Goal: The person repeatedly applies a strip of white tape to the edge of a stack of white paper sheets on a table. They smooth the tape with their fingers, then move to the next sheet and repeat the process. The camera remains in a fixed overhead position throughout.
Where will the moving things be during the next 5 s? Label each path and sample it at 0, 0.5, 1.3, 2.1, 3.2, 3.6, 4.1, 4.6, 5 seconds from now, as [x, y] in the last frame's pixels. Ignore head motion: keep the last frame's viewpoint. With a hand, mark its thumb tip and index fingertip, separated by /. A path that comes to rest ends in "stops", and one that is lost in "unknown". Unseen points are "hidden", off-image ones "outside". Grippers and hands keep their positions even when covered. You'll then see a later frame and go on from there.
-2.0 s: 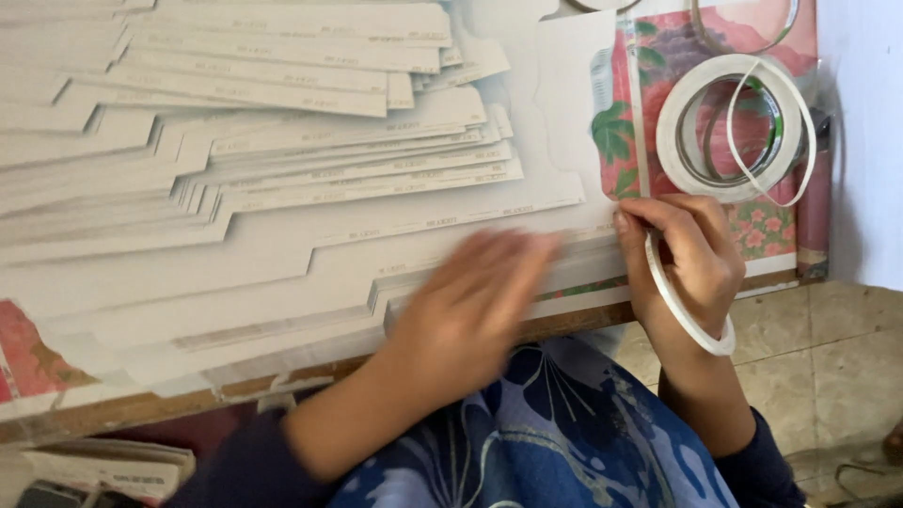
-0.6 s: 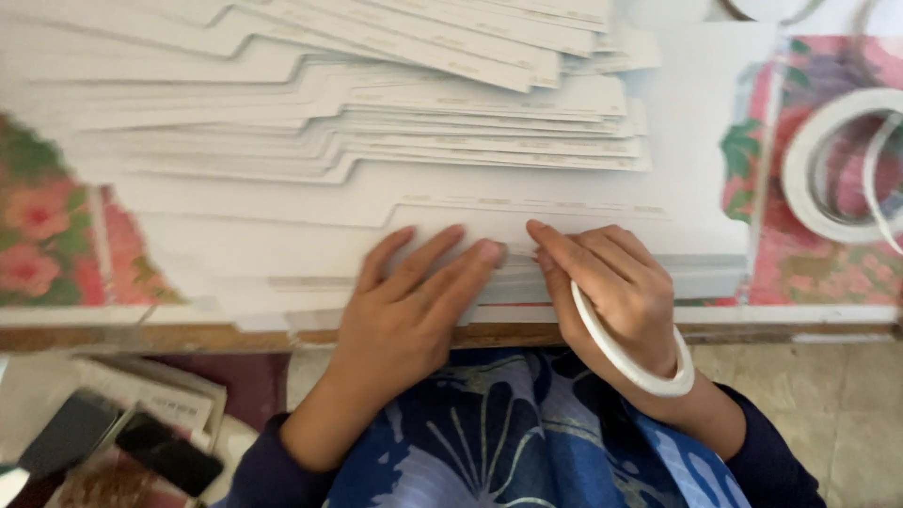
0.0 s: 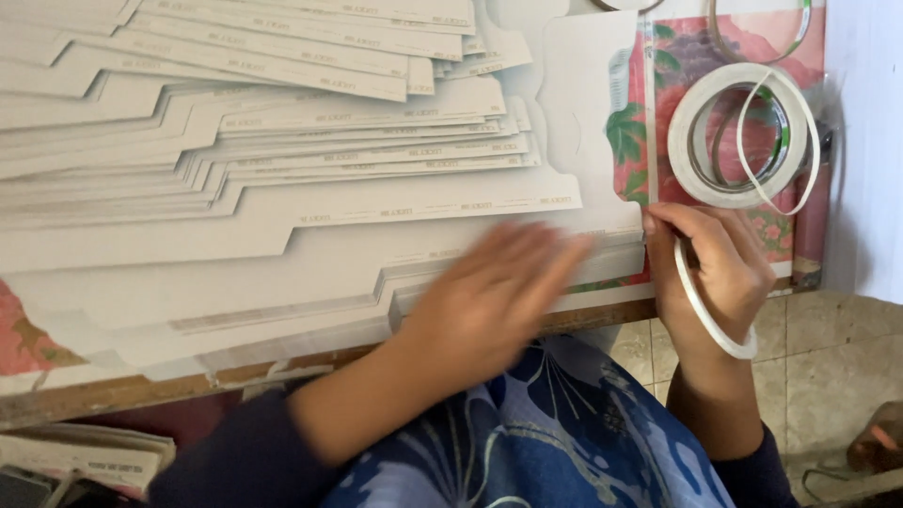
thin white tape roll: [713, 301] [696, 291] [534, 327] [685, 306] [563, 335] [559, 327] [685, 308] [673, 306] [657, 354]
small metal blade: [422, 205] [446, 147] [350, 259] hidden hidden [405, 253] hidden hidden hidden
white die-cut paper sheet: [339, 254] [288, 219] [278, 232] hidden hidden hidden hidden hidden hidden
white die-cut paper sheet: hidden hidden hidden hidden hidden [328, 266] [328, 266] [284, 221] [282, 233]
left hand: [519, 282]/[582, 246] [404, 188]/[450, 163] [329, 299]/[348, 261] [513, 294]/[556, 252] [386, 274]/[414, 233] [371, 295]/[402, 257] [465, 305]/[516, 266] [439, 209]/[475, 188] [576, 273]/[577, 211]
right hand: [652, 215]/[657, 210] [641, 213]/[650, 186] [443, 254]/[423, 228] [626, 220]/[631, 213] [486, 263]/[488, 268] [485, 252]/[480, 240] [632, 220]/[642, 220] [629, 222]/[635, 207] [597, 263]/[602, 244]

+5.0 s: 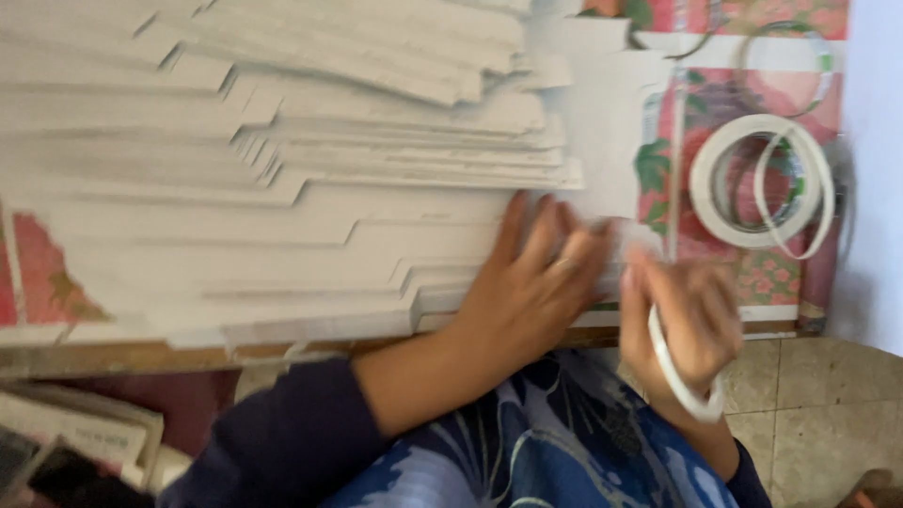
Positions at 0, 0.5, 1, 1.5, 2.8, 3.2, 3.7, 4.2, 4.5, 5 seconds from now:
thin white tape roll: [683, 365] [554, 339] [732, 329] [791, 349] [699, 420] [683, 344] [662, 349] [552, 319] [709, 323] [679, 333]
small metal blade: hidden [410, 262] [446, 250] hidden [628, 210] [437, 65] [435, 96] [408, 225] [405, 233] [626, 234]
white die-cut paper sheet: hidden [368, 253] [368, 253] [382, 248] [337, 212] [335, 207] hidden hidden hidden hidden
left hand: [603, 286]/[614, 225] [381, 295]/[412, 261] [425, 281]/[443, 250] [629, 263]/[681, 240] [615, 296]/[625, 209] [463, 170]/[435, 53] [429, 178]/[423, 104] [380, 281]/[406, 236] [377, 269]/[395, 231] [575, 294]/[609, 241]
right hand: [631, 275]/[637, 257] [486, 247]/[465, 223] [681, 237]/[686, 229] [717, 244]/[729, 234] [646, 297]/[647, 295] [615, 251]/[618, 235] [594, 251]/[589, 216] [480, 236]/[455, 207] [649, 230]/[648, 216] [625, 241]/[629, 236]

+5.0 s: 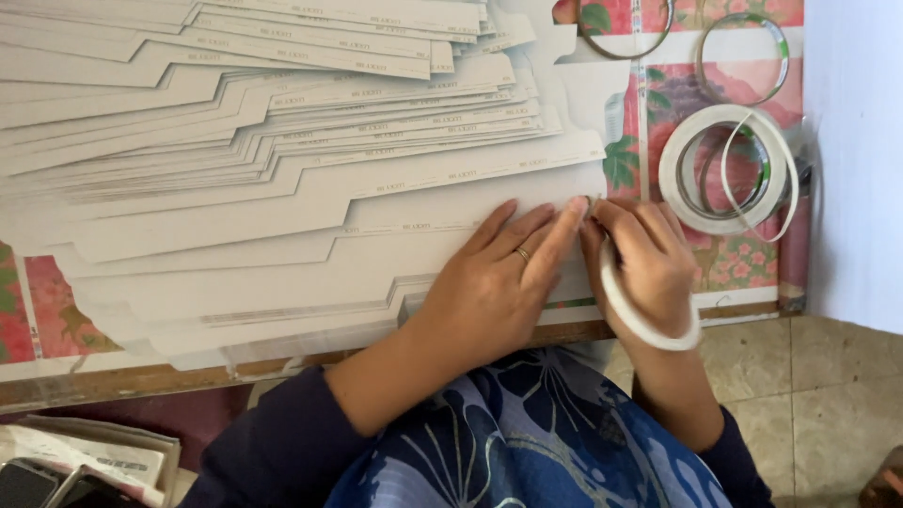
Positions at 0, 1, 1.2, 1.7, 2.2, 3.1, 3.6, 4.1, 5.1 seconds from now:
thin white tape roll: [648, 296] [561, 314] [686, 309] [722, 307] [688, 303] [549, 325] [718, 304] [744, 316] [547, 321]
small metal blade: [587, 205] [466, 244] [443, 251] [467, 200] [495, 143] [449, 263] [445, 261] [434, 261] [410, 261]
white die-cut paper sheet: hidden [380, 255] [380, 255] [380, 255] [338, 222] [341, 215] hidden hidden hidden
white die-cut paper sheet: hidden hidden hidden hidden hidden [372, 263] [372, 263] [385, 262] [351, 223]
left hand: [546, 267]/[570, 211] [409, 294]/[445, 260] [416, 283]/[437, 252] [548, 292]/[598, 252] [449, 178]/[497, 148] [391, 308]/[432, 272] [434, 297]/[447, 261] [574, 250]/[627, 232] [388, 297]/[413, 262]
right hand: [590, 212]/[593, 208] [489, 249]/[491, 250] [625, 238]/[625, 227] [674, 228]/[683, 233] [634, 239]/[643, 210] [480, 253]/[483, 262] [671, 227]/[678, 230] [695, 236]/[716, 239] [473, 247]/[474, 261]

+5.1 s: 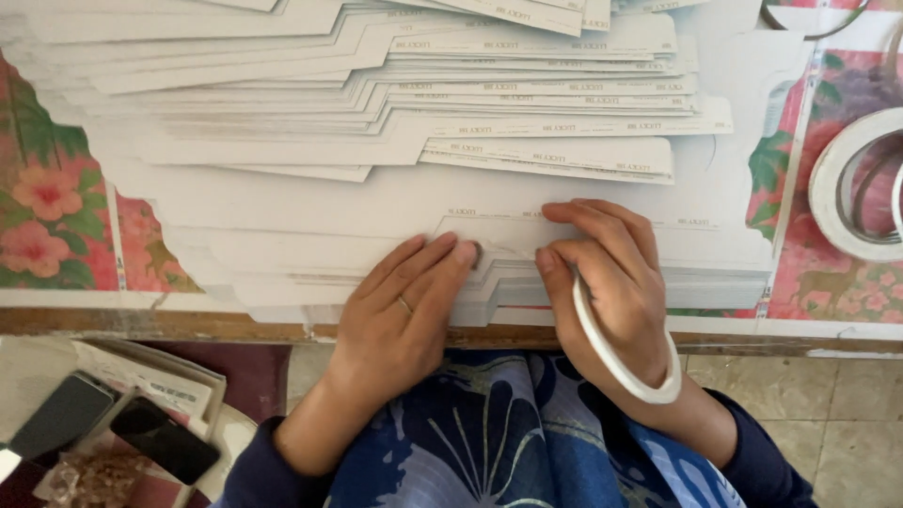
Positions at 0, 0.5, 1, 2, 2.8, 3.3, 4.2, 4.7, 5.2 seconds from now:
thin white tape roll: [625, 343] [835, 350] [856, 360] [759, 355] [671, 359] [844, 358] [796, 368] [657, 357] [852, 375]
small metal blade: [476, 253] [500, 251] [835, 270] [661, 226] [535, 271] [526, 272] [509, 268] [499, 266] [523, 271]
white die-cut paper sheet: hidden [457, 240] [464, 251] [394, 197] [413, 202] hidden hidden hidden hidden
white die-cut paper sheet: hidden hidden hidden hidden [430, 242] [430, 242] [406, 221] [415, 217] hidden
left hand: [447, 290]/[479, 254] [483, 292]/[496, 256] [727, 295]/[794, 272] [661, 300]/[658, 224] [471, 306]/[526, 276] [508, 305]/[535, 273] [665, 304]/[678, 238] [461, 300]/[491, 264] [502, 307]/[516, 273]
right hand: [549, 246]/[546, 261] [786, 248]/[799, 257] [793, 249]/[810, 264] [715, 276]/[726, 274] [593, 271]/[583, 279] [793, 261]/[809, 273] [745, 284]/[747, 273] [572, 269]/[570, 281] [792, 278]/[801, 276]

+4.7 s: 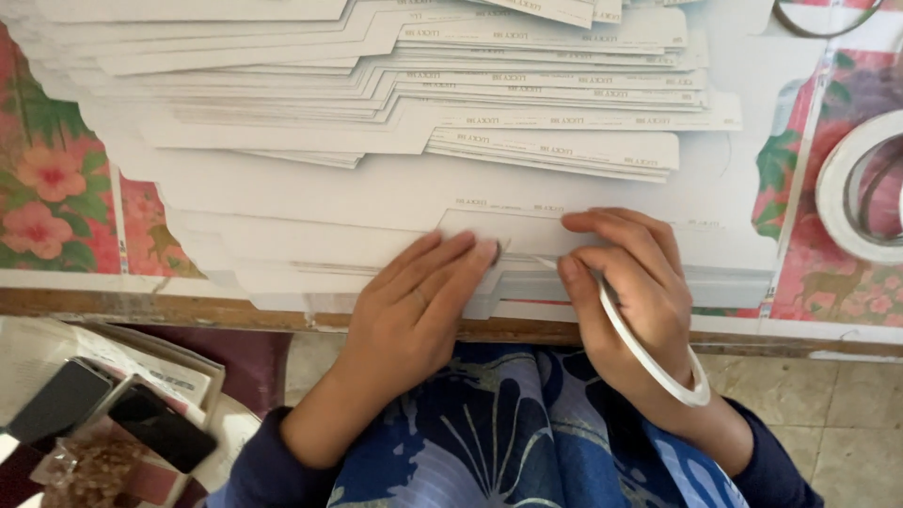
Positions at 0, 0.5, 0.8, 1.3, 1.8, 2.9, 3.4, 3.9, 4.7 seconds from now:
thin white tape roll: [653, 346] [851, 372] [832, 369] [806, 361] [752, 388] [671, 365] [824, 382] [886, 355] [863, 332]
small metal blade: [498, 250] [522, 258] [558, 229] [633, 170] [698, 269] [549, 266] [533, 261] [618, 252] [766, 238]
white die-cut paper sheet: hidden [493, 246] [493, 246] [435, 222] [422, 205] [450, 209] hidden hidden hidden
left hand: [459, 282]/[490, 247] [499, 293]/[515, 259] [615, 322]/[667, 286] [565, 185]/[648, 176] [683, 296]/[709, 255] [501, 302]/[547, 273] [506, 287]/[526, 262] [549, 295]/[591, 263] [690, 265]/[752, 237]
right hand: [571, 255]/[568, 269] [793, 273]/[803, 272] [786, 268]/[797, 277] [754, 280]/[757, 245] [703, 307]/[716, 285] [602, 270]/[592, 272] [770, 282]/[756, 281] [813, 259]/[796, 268] [783, 241]/[771, 256]

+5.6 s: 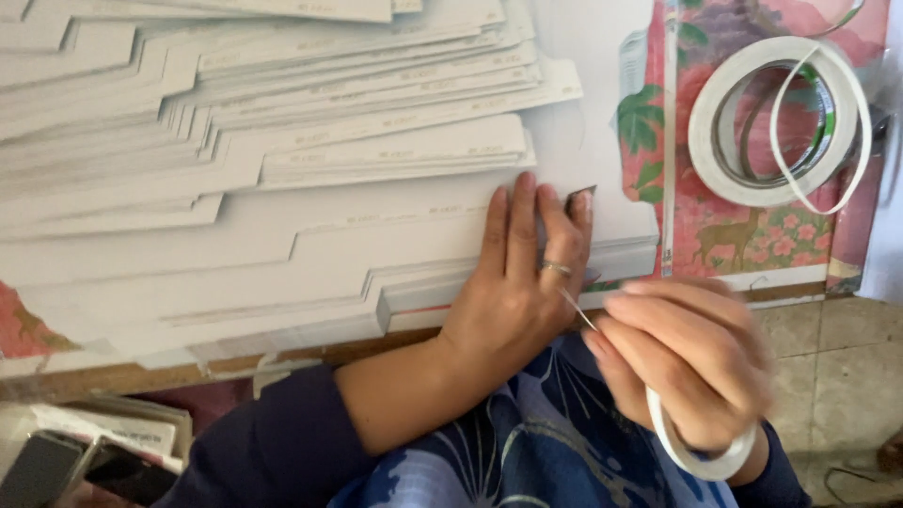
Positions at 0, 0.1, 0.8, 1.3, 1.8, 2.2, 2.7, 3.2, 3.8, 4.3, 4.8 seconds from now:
thin white tape roll: [700, 436] [730, 417] [525, 336] [759, 313] [792, 351] [692, 332] [556, 351] [663, 327] [735, 345] [711, 337] [567, 367]
small metal blade: [583, 198] [583, 205] [407, 265] [428, 275] [487, 237] [532, 207] [370, 228] [397, 264] [726, 264] [558, 227] [479, 238]
white die-cut paper sheet: hidden hidden [361, 246] [361, 246] [345, 267] [274, 237] [260, 227] hidden hidden hidden hidden
white die-cut paper sheet: hidden hidden hidden hidden hidden hidden [338, 255] [338, 255] [338, 255] [292, 241] [266, 247]
left hand: [577, 249]/[585, 194] [572, 265]/[577, 210] [353, 315]/[394, 271] [399, 312]/[427, 278] [594, 285]/[649, 255] [495, 277]/[523, 214] [347, 289]/[372, 238] [349, 306]/[392, 266] [634, 304]/[695, 264] [512, 270]/[542, 229] [387, 284]/[415, 240]
right hand: [599, 318]/[609, 304] [653, 340]/[662, 312] [437, 250]/[437, 251] [694, 217]/[708, 212] [697, 251]/[709, 239] [630, 242]/[631, 215] [477, 271]/[484, 277] [596, 241]/[602, 225] [676, 242]/[685, 243] [648, 247]/[656, 204] [484, 292]/[490, 295]

